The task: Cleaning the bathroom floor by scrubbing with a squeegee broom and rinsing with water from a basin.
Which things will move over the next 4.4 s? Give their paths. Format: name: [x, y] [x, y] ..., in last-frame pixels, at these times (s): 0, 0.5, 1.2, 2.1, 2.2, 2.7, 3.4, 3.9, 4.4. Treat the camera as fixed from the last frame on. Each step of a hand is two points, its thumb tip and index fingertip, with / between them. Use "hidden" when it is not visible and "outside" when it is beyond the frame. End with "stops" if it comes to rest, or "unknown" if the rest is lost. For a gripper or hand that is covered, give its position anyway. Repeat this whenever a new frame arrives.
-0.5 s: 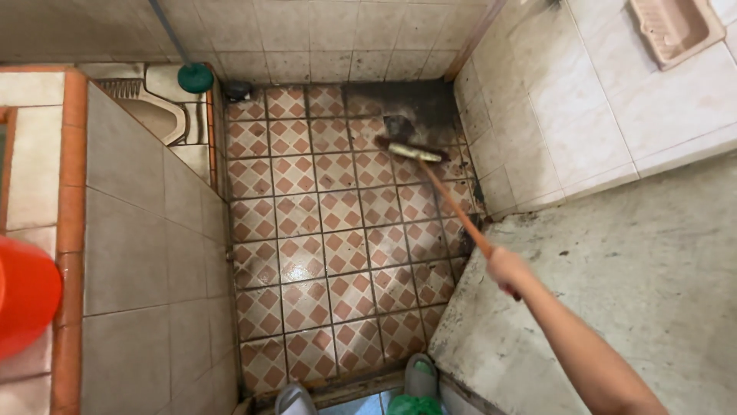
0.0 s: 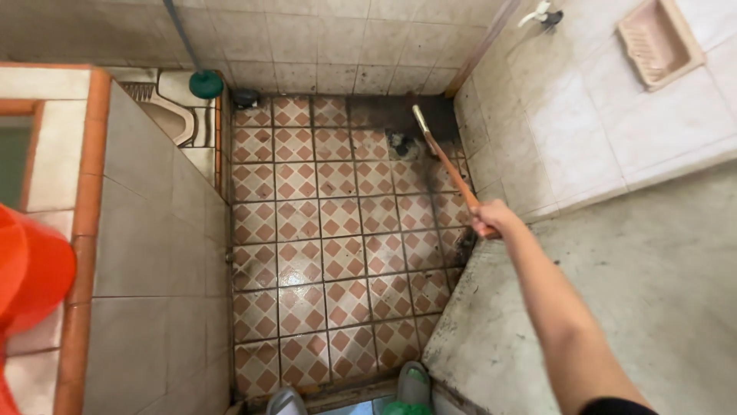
squeegee broom with orange handle: [450, 171] [414, 233] [372, 267] [364, 279] [365, 279] [373, 254] [366, 282] [353, 305] [407, 283]
orange plastic water dipper: [28, 277] [28, 277] [28, 277] outside outside outside outside [64, 301] [250, 323]
right hand: [469, 208]/[472, 217] [454, 302]/[453, 293] [413, 329]/[408, 320] [435, 339]/[427, 335] [427, 339]/[426, 333] [451, 307]/[446, 297] [429, 331]/[429, 330] [420, 361]/[416, 348] [512, 377]/[502, 342]

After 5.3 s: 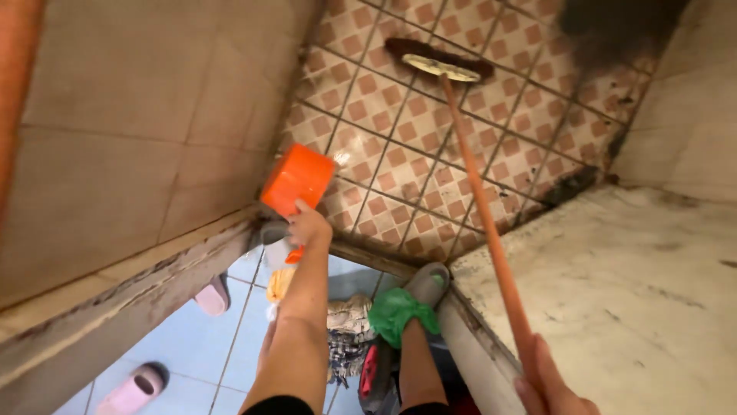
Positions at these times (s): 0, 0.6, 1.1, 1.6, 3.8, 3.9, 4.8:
squeegee broom with orange handle: [484, 207] [466, 215] [461, 198] [459, 187] hidden [437, 197] [422, 214]
orange plastic water dipper: [298, 183] outside outside outside outside outside outside
left hand: [307, 208]/[295, 205] [218, 67]/[142, 14] outside outside outside outside outside
right hand: [516, 406]/[537, 367] [483, 372]/[488, 342] unknown

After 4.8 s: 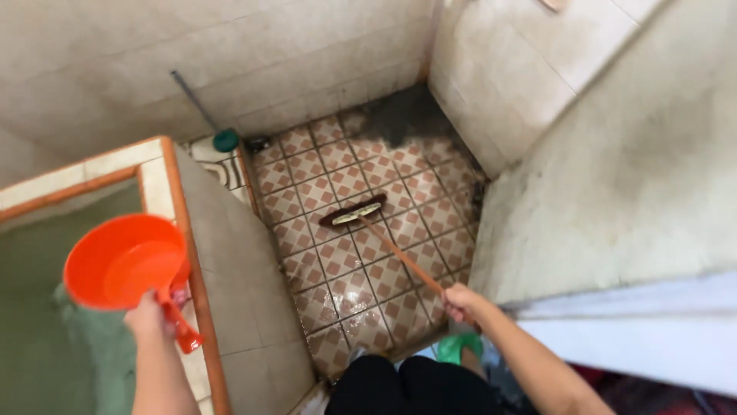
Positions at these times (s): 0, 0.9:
squeegee broom with orange handle: [398, 252] [468, 222]
orange plastic water dipper: [130, 265] [152, 266]
right hand: [443, 295]/[442, 303] [473, 267]/[477, 269]

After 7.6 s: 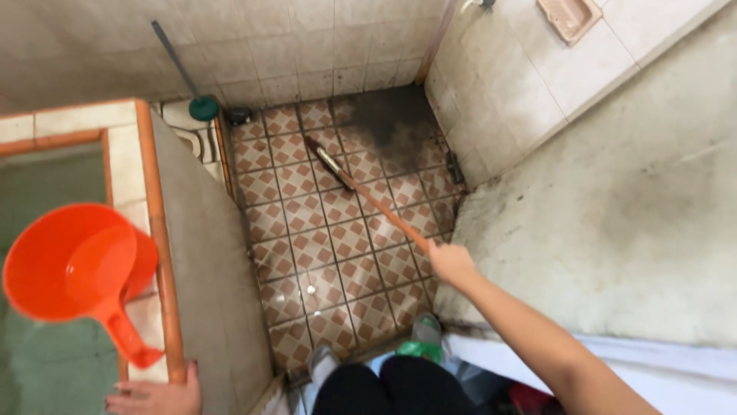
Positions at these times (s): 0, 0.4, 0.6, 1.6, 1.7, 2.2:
squeegee broom with orange handle: [378, 205] [395, 209] [395, 234] [325, 231] [325, 231] [334, 239]
left hand: [192, 359]/[112, 385] [196, 368]/[132, 371] [196, 375]/[142, 367] [187, 384]/[142, 369] [186, 382]/[141, 369] [64, 370]/[92, 367]
right hand: [438, 258]/[432, 243] [462, 228]/[462, 223] [445, 234]/[438, 228] [335, 232]/[335, 228] [338, 233]/[337, 230] [364, 237]/[359, 234]

